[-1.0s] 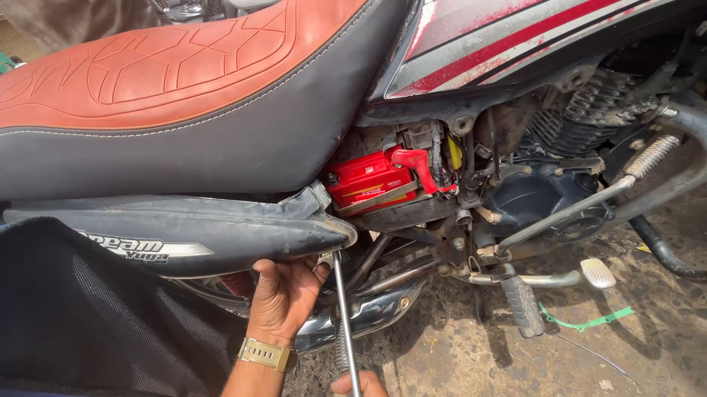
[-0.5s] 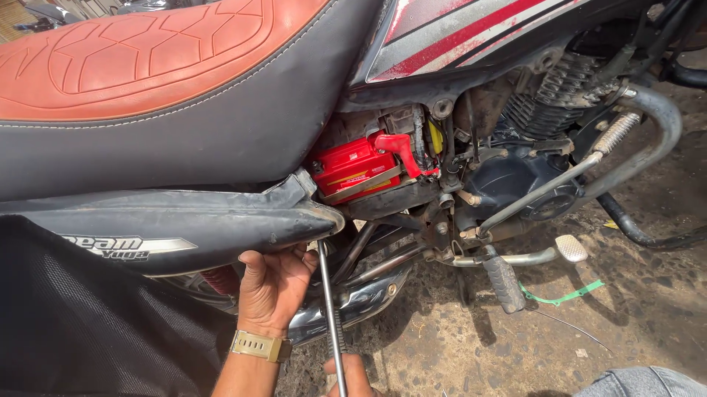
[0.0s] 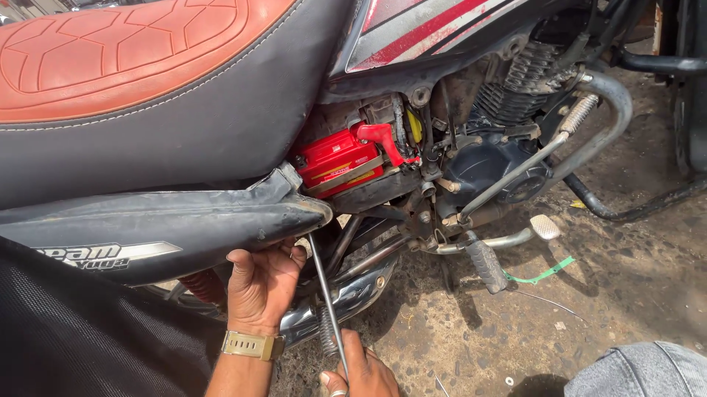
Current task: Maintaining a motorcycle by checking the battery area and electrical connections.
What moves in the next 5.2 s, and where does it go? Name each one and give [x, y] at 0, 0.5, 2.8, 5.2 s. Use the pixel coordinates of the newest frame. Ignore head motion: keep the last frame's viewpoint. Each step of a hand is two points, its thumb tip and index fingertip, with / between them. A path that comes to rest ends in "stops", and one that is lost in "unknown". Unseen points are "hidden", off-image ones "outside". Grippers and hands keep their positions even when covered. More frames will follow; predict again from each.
metal T-handle socket wrench: [331, 316] [338, 316] [315, 318] [341, 310]
left hand: [233, 258]/[262, 225] [244, 255]/[293, 239] [258, 225]/[300, 243] [297, 246]/[285, 225]
right hand: [327, 375]/[340, 337] [333, 368]/[329, 348] [302, 276]/[273, 234] unknown

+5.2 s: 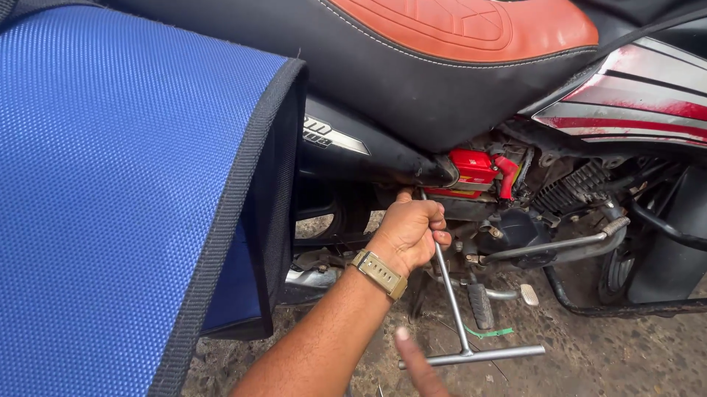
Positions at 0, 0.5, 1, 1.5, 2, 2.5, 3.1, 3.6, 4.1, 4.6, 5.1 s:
metal T-handle socket wrench: [447, 285] [443, 288] [440, 286] [450, 283] [451, 281] [449, 281] [456, 291] [455, 289] [455, 284] [474, 302] [502, 289]
left hand: [440, 218]/[423, 197] [440, 215]/[431, 203] [431, 207]/[424, 201] [461, 244]/[451, 250] [464, 254]/[454, 234] [462, 253]/[453, 227] [465, 253]/[455, 230] [475, 251]/[455, 235] [470, 244]/[452, 228] [484, 258]/[474, 260] [506, 251]/[496, 249]

